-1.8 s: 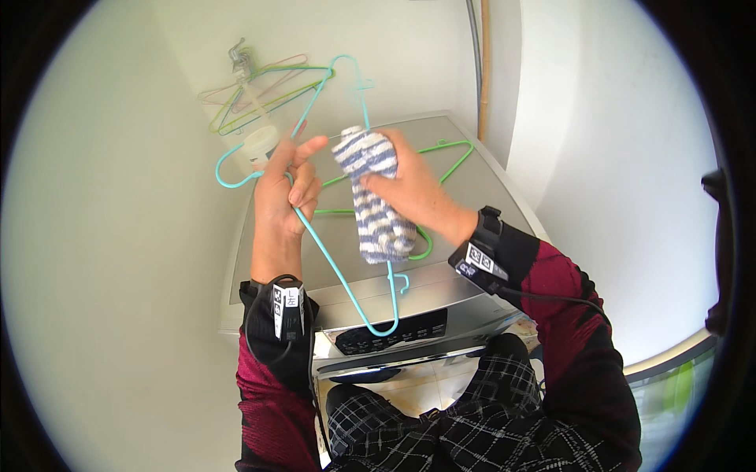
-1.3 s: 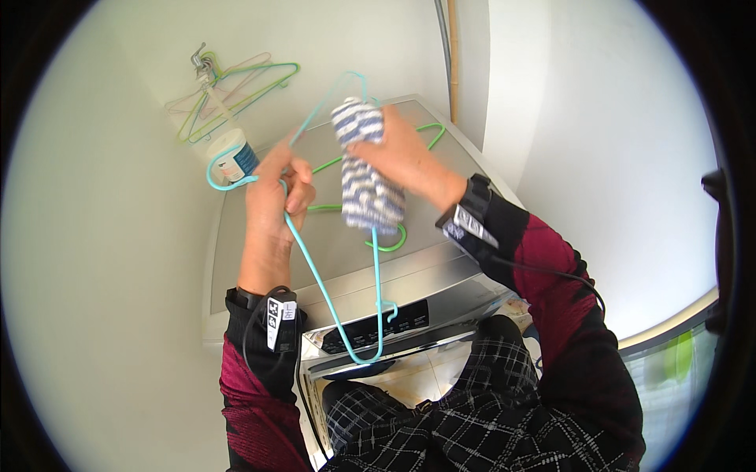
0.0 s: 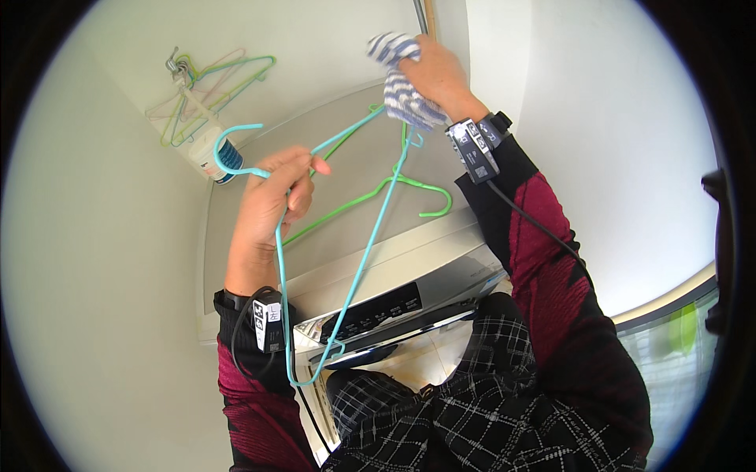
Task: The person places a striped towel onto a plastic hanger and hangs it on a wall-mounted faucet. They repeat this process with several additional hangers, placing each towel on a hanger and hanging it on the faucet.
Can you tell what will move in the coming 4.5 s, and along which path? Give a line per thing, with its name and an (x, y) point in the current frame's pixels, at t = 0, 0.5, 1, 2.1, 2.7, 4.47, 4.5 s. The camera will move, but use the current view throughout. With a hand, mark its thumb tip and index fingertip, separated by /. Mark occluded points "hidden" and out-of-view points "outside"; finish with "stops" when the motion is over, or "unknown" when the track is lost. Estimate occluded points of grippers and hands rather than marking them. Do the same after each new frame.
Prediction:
light blue plastic hanger: (337, 224) (317, 185) (327, 193) (350, 218) (337, 216) (273, 175) (268, 172)
blue and white striped towel: (404, 85) (378, 84) (375, 101) (303, 119) (316, 116) (454, 156) (454, 156)
left hand: (303, 157)/(321, 170) (246, 138)/(270, 140) (254, 140)/(287, 137) (307, 145)/(323, 131) (285, 142)/(304, 135) (182, 153)/(208, 136) (178, 155)/(204, 133)
right hand: (405, 61)/(416, 53) (380, 62)/(371, 58) (379, 67)/(382, 63) (323, 100)/(325, 55) (330, 84)/(323, 46) (272, 232)/(297, 225) (272, 220)/(295, 217)

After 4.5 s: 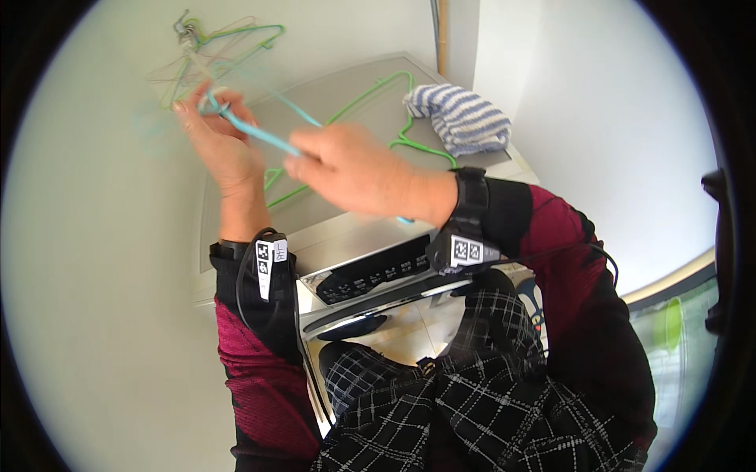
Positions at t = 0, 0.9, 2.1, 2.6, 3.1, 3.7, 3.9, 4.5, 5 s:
light blue plastic hanger: (281, 127) (591, 194) (537, 218) (535, 205) hidden hidden hidden hidden hidden
blue and white striped towel: (461, 118) (461, 118) (461, 118) (461, 118) (461, 118) (397, 102) (388, 93) (372, 18) (333, 54)
green plastic hanger: (360, 120) (360, 120) (360, 120) (360, 120) (360, 120) (337, 145) (318, 153) (314, 62) (319, 92)
left hand: (192, 103)/(218, 86) (239, 110)/(250, 107) (224, 134)/(234, 140) (232, 129)/(239, 133) (314, 120)/(311, 125) (390, 156)/(393, 138) (363, 155)/(365, 137) (306, 95)/(304, 77) (315, 106)/(315, 92)
right hand: (291, 169)/(311, 169) (588, 201)/(583, 199) (534, 231)/(534, 225) (544, 237)/(546, 233) (544, 169)/(544, 153) (410, 124)/(416, 96) (388, 103)/(398, 78) (379, 54)/(396, 7) (359, 79)/(358, 30)

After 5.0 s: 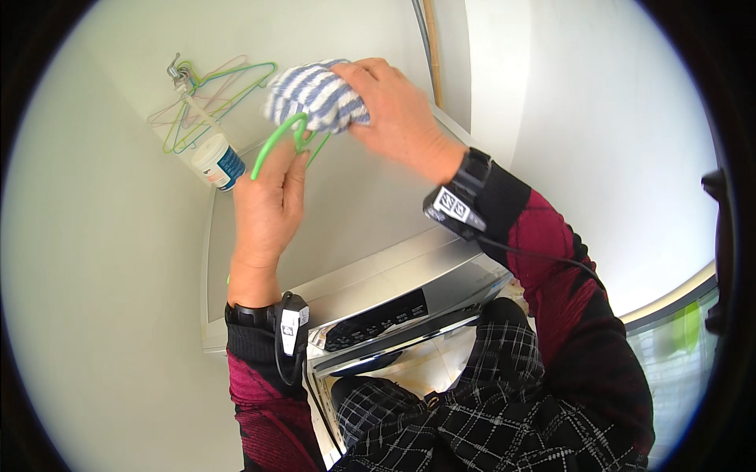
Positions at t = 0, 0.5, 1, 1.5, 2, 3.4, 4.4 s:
blue and white striped towel: (317, 97) (396, 60) (305, 100) (315, 134) (351, 77) (335, 131) (322, 116)
green plastic hanger: (305, 139) (303, 114) (253, 108) (301, 112) (241, 131) (250, 102) (347, 46)
left hand: (301, 155)/(300, 139) (261, 148)/(266, 137) (229, 156)/(250, 143) (288, 157)/(300, 153) (155, 167)/(195, 154) (253, 140)/(278, 133) (350, 167)/(344, 165)
right hand: (348, 118)/(339, 68) (383, 73)/(400, 58) (320, 120)/(327, 95) (329, 170)/(324, 138) (356, 94)/(351, 80) (334, 145)/(327, 126) (329, 120)/(325, 102)

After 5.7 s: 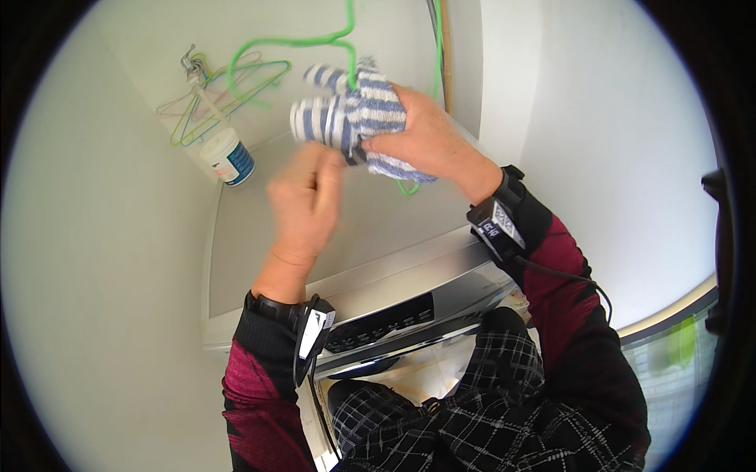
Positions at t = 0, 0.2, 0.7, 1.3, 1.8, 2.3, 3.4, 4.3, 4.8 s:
blue and white striped towel: (360, 120) (334, 152) (342, 184) (315, 155) (402, 65) (148, 121) (216, 230) (366, 169) (417, 177)
green plastic hanger: (390, 53) (333, 76) (278, 123) (232, 132) (252, 115) (235, 96) (238, 107) (229, 165) (260, 181)
left hand: (337, 159)/(331, 152) (276, 130)/(275, 118) (213, 140)/(242, 136) (160, 170)/(180, 170) (183, 148)/(222, 163) (221, 151)/(238, 163) (291, 147)/(290, 165) (181, 165)/(200, 194) (146, 170)/(182, 163)
right hand: (365, 144)/(358, 106) (360, 179)/(340, 136) (372, 192)/(362, 176) (362, 178)/(346, 134) (384, 108)/(413, 60) (224, 95)/(187, 67) (296, 240)/(276, 230) (388, 198)/(371, 152) (311, 204)/(324, 196)

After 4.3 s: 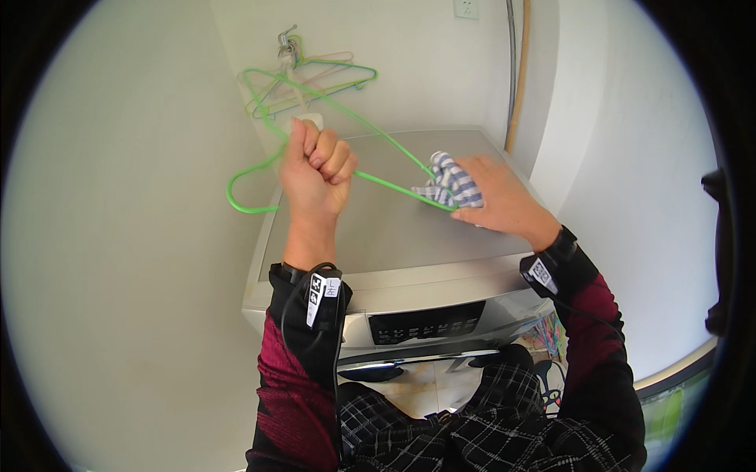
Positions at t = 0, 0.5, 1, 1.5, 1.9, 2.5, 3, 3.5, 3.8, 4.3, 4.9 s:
blue and white striped towel: (454, 183) (501, 198) (510, 214) (525, 229) (531, 237) (541, 239) (539, 238) (547, 237) (535, 233) (480, 227) (470, 217)
green plastic hanger: (337, 139) (365, 163) (568, 166) (591, 188) (621, 209) (571, 271) (558, 284) (563, 284) hidden hidden hidden
left hand: (296, 119)/(307, 153) (262, 108)/(302, 117) (288, 138)/(364, 120) (461, 203)/(456, 174) (535, 275)/(541, 222) (544, 261)/(531, 217) (540, 251)/(523, 211) (542, 247)/(528, 213) (528, 251)/(527, 219) (494, 243)/(481, 212) (485, 240)/(474, 206)
right hand: (461, 214)/(456, 171) (411, 196)/(420, 193) (603, 146)/(588, 152) (619, 210)/(610, 214) (633, 217)/(621, 217) (578, 290)/(577, 292) (555, 308)/(556, 302) (554, 312)/(556, 306) (574, 289)/(574, 283) (582, 253)/(578, 249) (483, 183)/(478, 170)

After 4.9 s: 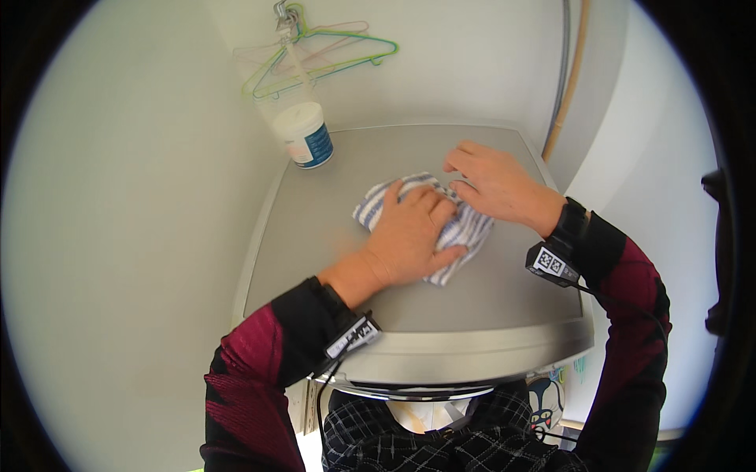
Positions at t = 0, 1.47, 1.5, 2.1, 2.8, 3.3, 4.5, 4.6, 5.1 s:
blue and white striped towel: (435, 224) (454, 308) stops
bunch of lime, blue and pink hangers: (313, 59) (368, 88) (368, 89) (374, 82) (345, 80) (354, 81) (397, 109) (394, 108) (369, 106)
left hand: (459, 252)/(450, 211) (406, 210)/(403, 225) (406, 210)/(403, 225) (405, 211)/(396, 227) (415, 216)/(406, 228) (417, 220)/(411, 228) (415, 248)/(414, 260) stops
right hand: (461, 184)/(455, 169) (369, 51)/(365, 48) (368, 50)/(365, 48) (370, 44)/(365, 40) (331, 68)/(346, 23) (348, 63)/(348, 30) (372, 80)/(372, 75) (367, 78)/(366, 73) (360, 70)/(367, 66)

